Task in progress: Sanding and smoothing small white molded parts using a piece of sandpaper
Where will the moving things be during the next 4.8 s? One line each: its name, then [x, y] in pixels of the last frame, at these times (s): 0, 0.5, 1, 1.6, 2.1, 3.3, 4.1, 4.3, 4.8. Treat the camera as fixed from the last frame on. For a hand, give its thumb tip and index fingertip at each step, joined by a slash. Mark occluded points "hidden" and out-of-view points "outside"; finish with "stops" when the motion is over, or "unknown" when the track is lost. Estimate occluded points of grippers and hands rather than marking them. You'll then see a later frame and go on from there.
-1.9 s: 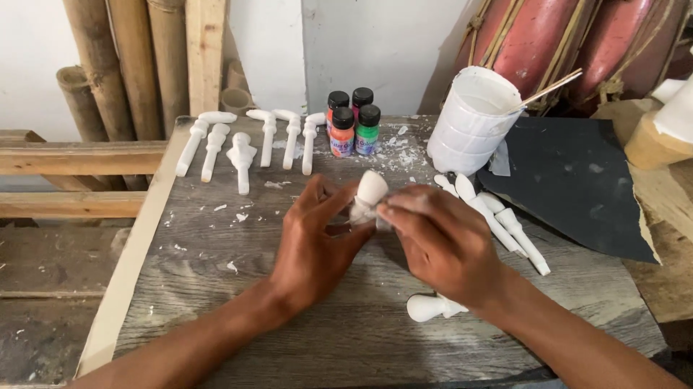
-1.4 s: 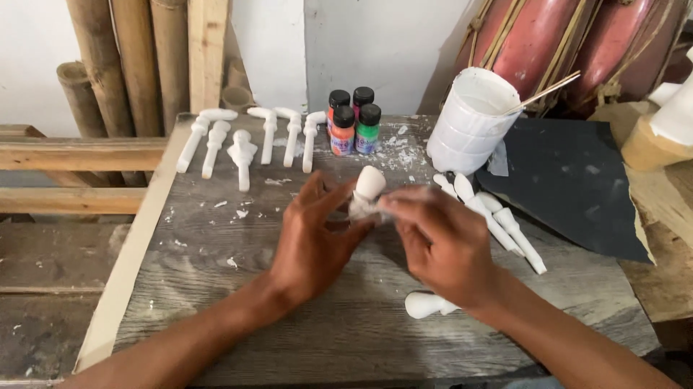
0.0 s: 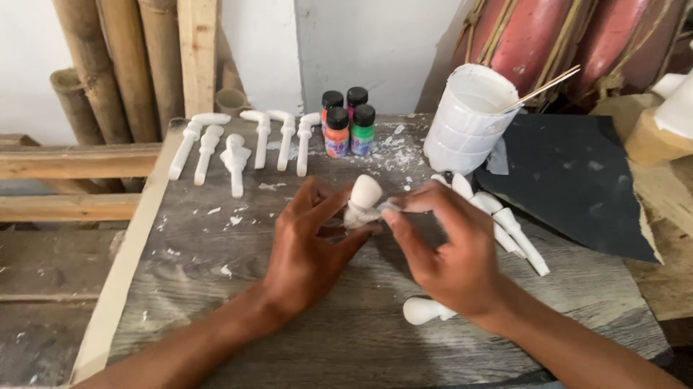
small folded gray sandpaper piece: [387, 207] [391, 204] [393, 204] [394, 203] [393, 203] [395, 205] [406, 204] [403, 206] [388, 208]
left hand: [375, 231]/[362, 181] [380, 233]/[363, 184] [381, 235]/[363, 188] [380, 238]/[362, 189] [380, 238]/[362, 191] [382, 235]/[368, 188] [366, 219]/[354, 182] [363, 211]/[366, 190] [360, 210]/[372, 194]
right hand: [387, 217]/[394, 216] [394, 212]/[409, 214] [391, 212]/[409, 218] [397, 208]/[412, 211] [392, 215]/[403, 214] [392, 214]/[416, 225] [418, 205]/[436, 206] [414, 205]/[428, 207] [391, 211]/[397, 199]

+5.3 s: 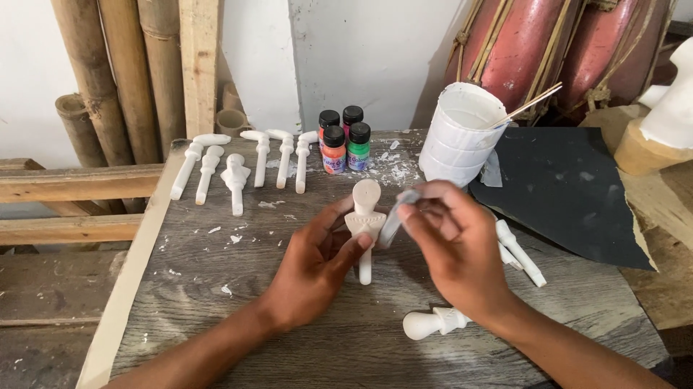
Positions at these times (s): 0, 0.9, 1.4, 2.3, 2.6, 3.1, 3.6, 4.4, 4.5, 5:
small folded gray sandpaper piece: [396, 212] [377, 218] [374, 221] [370, 228] [365, 232] [369, 223] [371, 218] [372, 224] stops
left hand: [371, 237]/[375, 202] [367, 240]/[376, 213] [372, 248]/[383, 232] [375, 247]/[386, 239] [373, 247]/[383, 232] [371, 244]/[381, 220] [369, 241]/[372, 208] [379, 256]/[378, 209] [377, 253]/[382, 221] [376, 261]/[376, 222]
right hand: [403, 216]/[398, 202] [380, 233]/[382, 219] [371, 231]/[383, 237] [368, 235]/[374, 239] [370, 236]/[374, 237] [373, 232]/[368, 232] [379, 223]/[380, 225] [382, 232]/[386, 237] [380, 240]/[391, 238] [378, 240]/[388, 238]

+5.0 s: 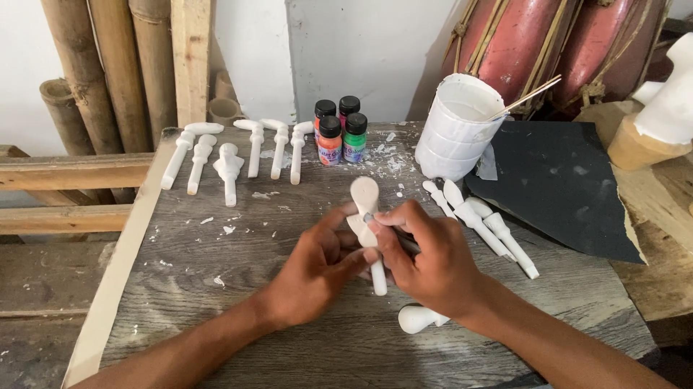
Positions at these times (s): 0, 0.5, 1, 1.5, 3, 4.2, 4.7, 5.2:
white molded part with rounded head and stem: [367, 228] [348, 213] [350, 214] [348, 229] [350, 230] [363, 217] stops
small folded gray sandpaper piece: [370, 217] [398, 195] [376, 221] [362, 240] [364, 244] [379, 211] [376, 214] [367, 210]
left hand: [374, 254]/[374, 214] [360, 232]/[360, 207] [371, 243]/[346, 201] [361, 240]/[347, 210] [343, 242]/[347, 207] [369, 236]/[371, 204] [375, 240]/[384, 219] [371, 235]/[373, 215]
right hand: [377, 233]/[386, 230] [403, 208]/[400, 173] [385, 225]/[384, 216] [376, 237]/[375, 235] [366, 243]/[377, 241] [392, 225]/[392, 216] [386, 225]/[389, 220] [383, 213]/[373, 210]

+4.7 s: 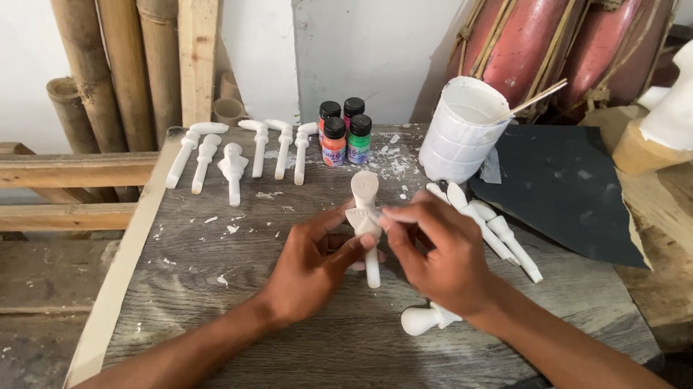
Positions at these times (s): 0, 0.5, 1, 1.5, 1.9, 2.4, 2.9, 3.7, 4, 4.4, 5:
right hand: [386, 224]/[389, 220] [384, 213]/[374, 210] [380, 215]/[372, 211] [378, 214]/[375, 211] [385, 210]/[385, 204] [386, 214]/[390, 213] [387, 218]/[391, 213] [381, 219]/[395, 222] [380, 223]/[390, 223] [384, 220]/[394, 217] [378, 220]/[384, 217]

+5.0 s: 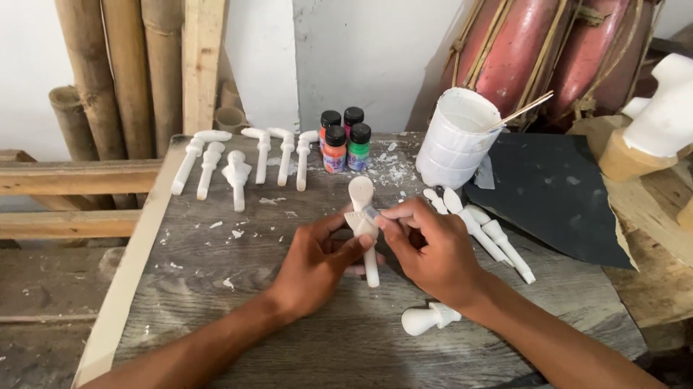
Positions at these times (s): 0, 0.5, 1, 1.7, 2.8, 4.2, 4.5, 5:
white molded part with rounded head and stem: [364, 225] [364, 224] [366, 229] [365, 227] [361, 223] [363, 225] [369, 223] [383, 223]
small folded gray sandpaper piece: [371, 213] [374, 208] [375, 212] [371, 219] [369, 218] [411, 222] [420, 215] [434, 215]
left hand: [372, 238]/[380, 230] [372, 237]/[380, 216] [374, 244]/[385, 230] [374, 240]/[374, 211] [372, 237]/[373, 213] [365, 229]/[369, 206] [362, 222]/[372, 202] [371, 227]/[374, 206]
right hand: [383, 225]/[388, 222] [385, 221]/[390, 214] [383, 227]/[388, 221] [386, 227]/[385, 228] [379, 228]/[379, 227] [382, 232]/[388, 226] [394, 219]/[390, 220] [394, 205]/[389, 221]

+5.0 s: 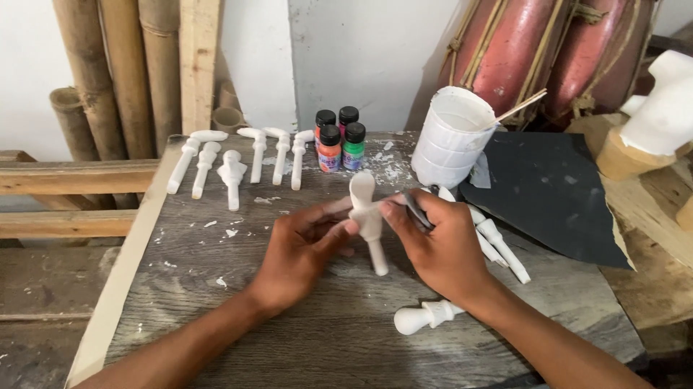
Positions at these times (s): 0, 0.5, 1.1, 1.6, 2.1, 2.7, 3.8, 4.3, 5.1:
white molded part with rounded head and stem: [367, 218] [333, 200] [357, 212] [349, 209] [347, 220] [350, 217] [346, 199] [353, 197] [356, 197]
small folded gray sandpaper piece: [417, 210] [399, 217] [400, 211] [360, 218] [351, 236] [349, 236] [347, 215] [356, 208] [360, 204]
left hand: [356, 223]/[360, 202] [341, 221]/[325, 181] [361, 235]/[353, 194] [345, 223]/[354, 191] [339, 231]/[360, 209] [343, 228]/[363, 203] [338, 207]/[354, 183] [344, 202]/[367, 176] [348, 205]/[368, 179]
right hand: [377, 200]/[373, 216] [370, 217]/[379, 241] [368, 212]/[369, 224] [370, 227]/[373, 221] [356, 234]/[366, 235] [355, 241]/[356, 236] [350, 218]/[358, 214] [360, 208]/[370, 204] [365, 203]/[374, 201]

